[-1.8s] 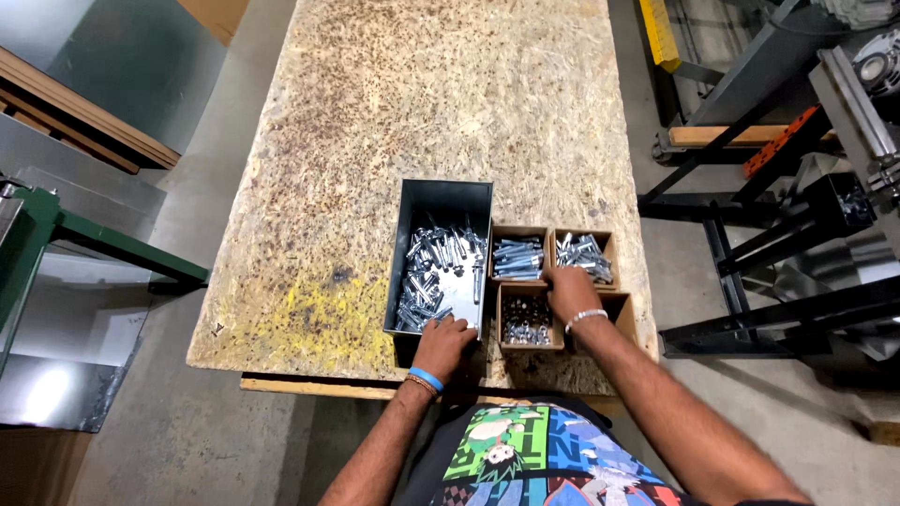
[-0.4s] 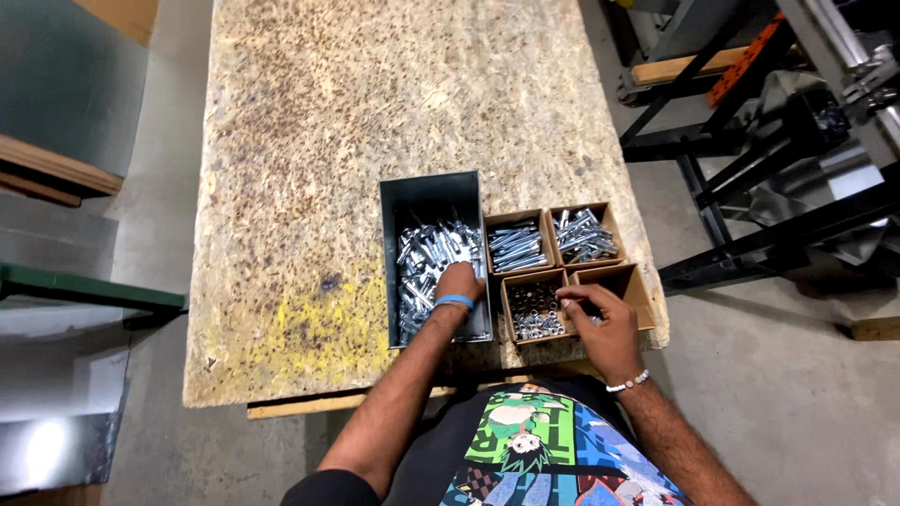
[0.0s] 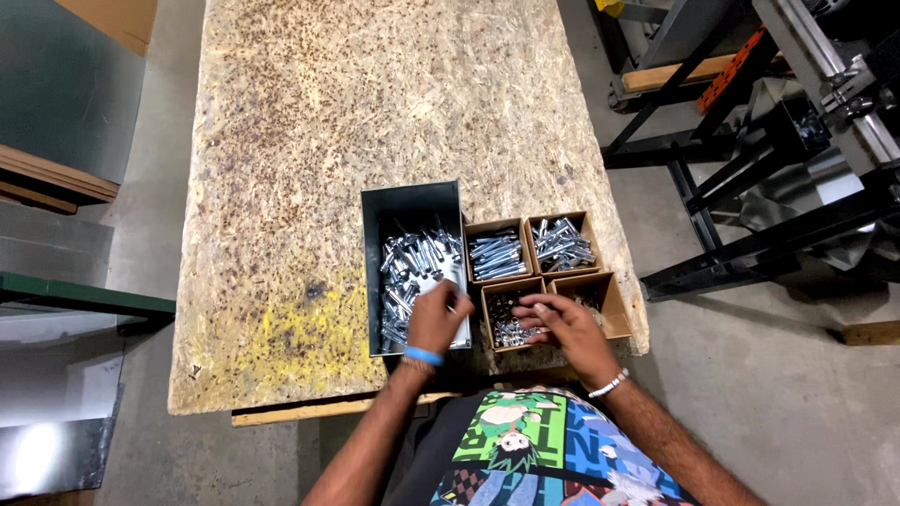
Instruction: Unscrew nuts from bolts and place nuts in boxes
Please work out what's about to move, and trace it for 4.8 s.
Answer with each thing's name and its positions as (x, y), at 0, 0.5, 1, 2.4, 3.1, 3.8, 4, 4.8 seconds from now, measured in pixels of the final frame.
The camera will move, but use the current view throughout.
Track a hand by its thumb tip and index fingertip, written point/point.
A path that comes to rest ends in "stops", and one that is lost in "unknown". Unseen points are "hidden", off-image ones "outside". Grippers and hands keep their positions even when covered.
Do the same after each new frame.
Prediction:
silver bolt: hidden (543, 320) (536, 294) (624, 301) (601, 253) (510, 250) (518, 226) (518, 226)
left hand: (467, 299)/(459, 299) (529, 328)/(534, 313) (527, 299)/(524, 306) (585, 316)/(581, 311) (492, 264)/(498, 255) (432, 317)/(430, 305) (437, 321)/(433, 318) (456, 281)/(455, 289)
right hand: (537, 305)/(521, 300) (550, 328)/(533, 326) (538, 307)/(529, 303) (596, 319)/(586, 305) (586, 279)/(585, 262) (518, 263)/(508, 250) (537, 262)/(530, 249) (547, 301)/(523, 270)

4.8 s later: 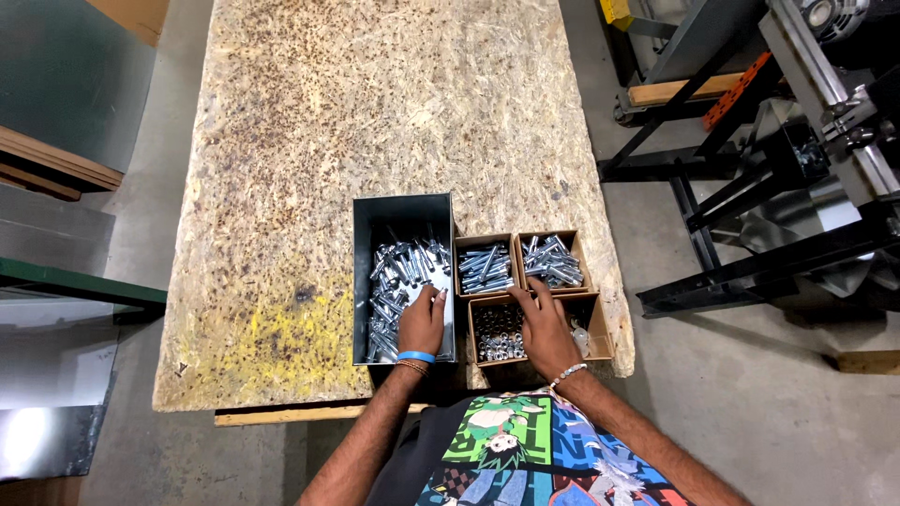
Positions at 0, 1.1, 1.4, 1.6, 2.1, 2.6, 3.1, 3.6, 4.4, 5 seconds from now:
silver bolt: (435, 298) (483, 306) (501, 310) (510, 306) (510, 300) (512, 293) (515, 295) (577, 300) (572, 260) (481, 246)
left hand: (441, 294)/(441, 301) (492, 316)/(488, 301) (505, 309)/(497, 300) (496, 306)/(503, 295) (502, 281)/(498, 294) (500, 288)/(491, 317) (499, 281)/(485, 319) (562, 315)/(559, 275) (520, 267)/(514, 263) (423, 306)/(421, 286)
right hand: (531, 319)/(508, 287) (499, 324)/(488, 290) (512, 306)/(498, 302) (521, 297)/(502, 284) (517, 294)/(504, 296) (520, 293)/(509, 285) (521, 299)/(510, 290) (589, 305)/(578, 302) (584, 272)/(575, 255) (495, 258)/(482, 244)

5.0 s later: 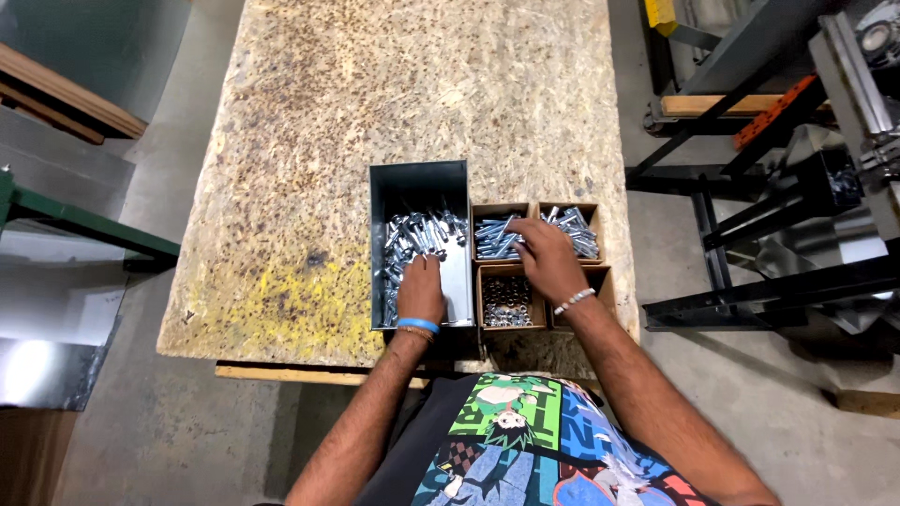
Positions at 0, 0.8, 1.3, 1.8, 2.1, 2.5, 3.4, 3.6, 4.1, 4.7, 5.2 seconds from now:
silver bolt: hidden hidden hidden hidden (487, 273) (505, 286) (521, 278) (515, 283) (522, 279) (525, 283) (529, 286)
left hand: (435, 285)/(435, 265) (427, 280)/(431, 279) (420, 289)/(424, 284) (404, 266)/(406, 266) (495, 291)/(496, 288) (508, 287)/(506, 273) (520, 278)/(512, 284) (512, 267)/(507, 281) (521, 278)/(519, 272) (522, 269)/(516, 281) (522, 265)/(511, 297)
right hand: (515, 244)/(504, 228) (547, 276)/(539, 269) (537, 280)/(530, 274) (509, 285)/(501, 278) (491, 262)/(470, 274) (511, 282)/(501, 297) (524, 278)/(512, 270) (521, 285)/(511, 276) (527, 283)/(518, 273) (530, 285)/(522, 273) (536, 289)/(527, 277)

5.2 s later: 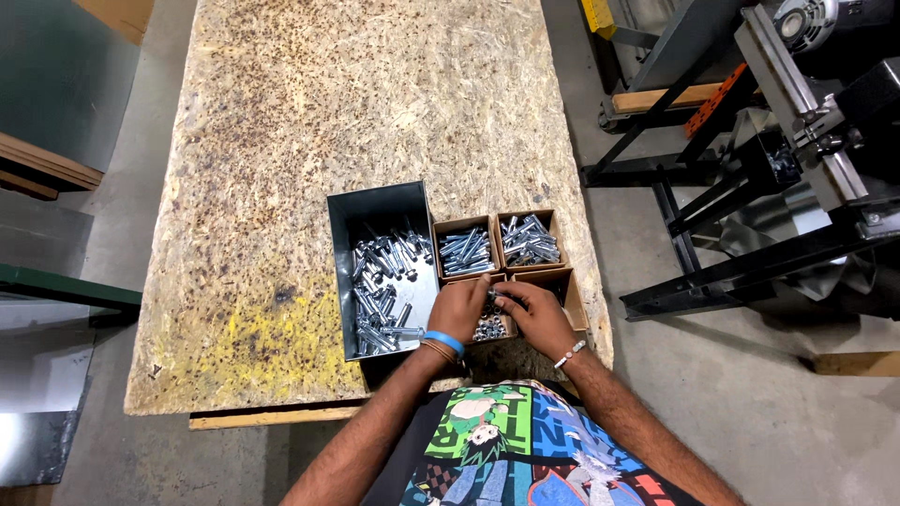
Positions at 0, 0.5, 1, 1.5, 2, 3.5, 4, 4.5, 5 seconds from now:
silver bolt: (495, 295) (539, 302) (564, 301) (558, 265) (475, 252) hidden hidden hidden hidden
silver bolt: hidden hidden hidden hidden hidden (487, 296) (485, 297) (498, 297) (550, 311)
left hand: (485, 276)/(479, 309) (527, 299)/(526, 291) (535, 294)/(532, 290) (491, 260)/(490, 247) (398, 289)/(402, 276) (484, 285)/(471, 317) (485, 292)/(475, 306) (499, 295)/(495, 284) (543, 314)/(551, 296)
right hand: (502, 297)/(492, 287) (534, 312)/(530, 299) (558, 306)/(557, 295) (553, 271)/(552, 258) (485, 259)/(474, 249) (487, 293)/(481, 309) (491, 292)/(482, 296) (503, 299)/(495, 299) (557, 314)/(542, 305)

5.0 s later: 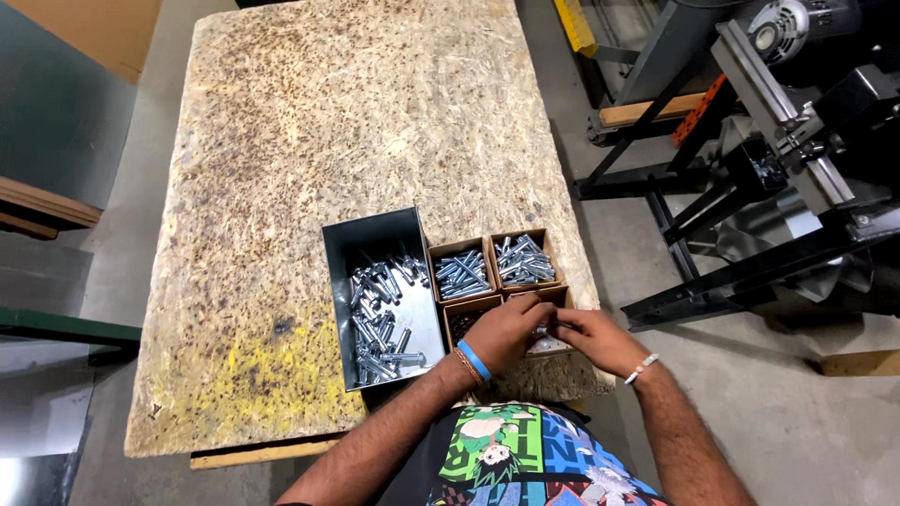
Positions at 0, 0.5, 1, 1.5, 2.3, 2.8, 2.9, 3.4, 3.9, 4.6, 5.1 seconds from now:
silver bolt: (551, 327) (558, 296) (474, 280) hidden hidden hidden hidden hidden hidden hidden hidden
silver bolt: hidden hidden hidden hidden (490, 314) (490, 301) (492, 300) (488, 304) (503, 314) (568, 294) (483, 294)
left hand: (544, 331)/(551, 312) (516, 262)/(516, 245) (385, 307)/(384, 302) (406, 319)/(400, 318) (483, 321)/(483, 314) (486, 295)/(477, 320) (472, 285)/(469, 329) (477, 292)/(474, 321) (501, 319)/(499, 303) (515, 286)/(515, 283) (448, 250)/(445, 254)
right hand: (558, 330)/(542, 321) (567, 307)/(557, 295) (471, 288)/(466, 281) (483, 289)/(479, 294) (493, 315)/(480, 319) (493, 312)/(488, 305) (499, 305)/(490, 299) (492, 303)/(482, 299) (511, 316)/(503, 313) (562, 304)/(565, 295) (496, 303)/(493, 287)

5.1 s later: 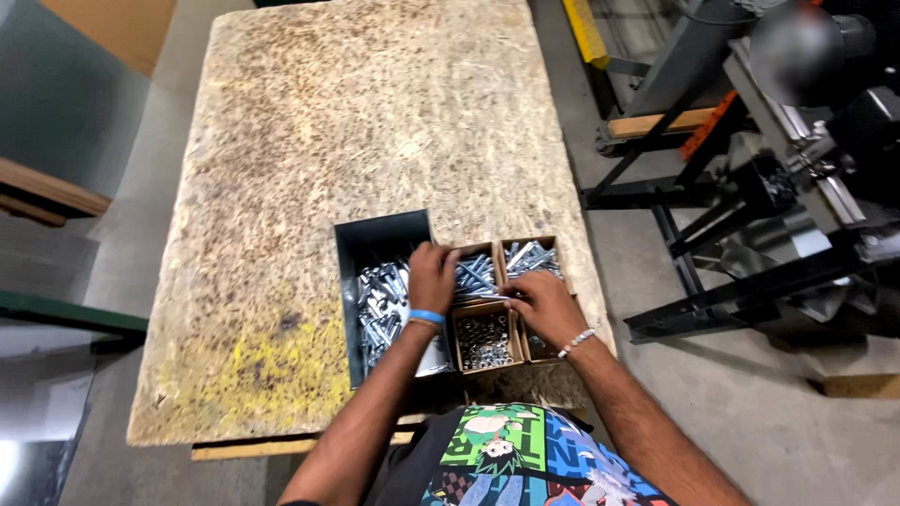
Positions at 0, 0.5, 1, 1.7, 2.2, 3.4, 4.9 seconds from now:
silver bolt: hidden (439, 324) (416, 299) (488, 315) (493, 308) (499, 310) (548, 288)
left hand: (457, 250)/(454, 254) (436, 328)/(423, 328) (429, 310)/(410, 312) (484, 318)/(484, 317) (484, 314)/(475, 345) (506, 317)/(488, 301) (503, 259)/(499, 260)
right hand: (504, 304)/(501, 289) (472, 285)/(463, 277) (492, 298)/(484, 289) (490, 320)/(492, 329) (497, 313)/(494, 318) (504, 314)/(501, 318) (551, 298)/(547, 285)

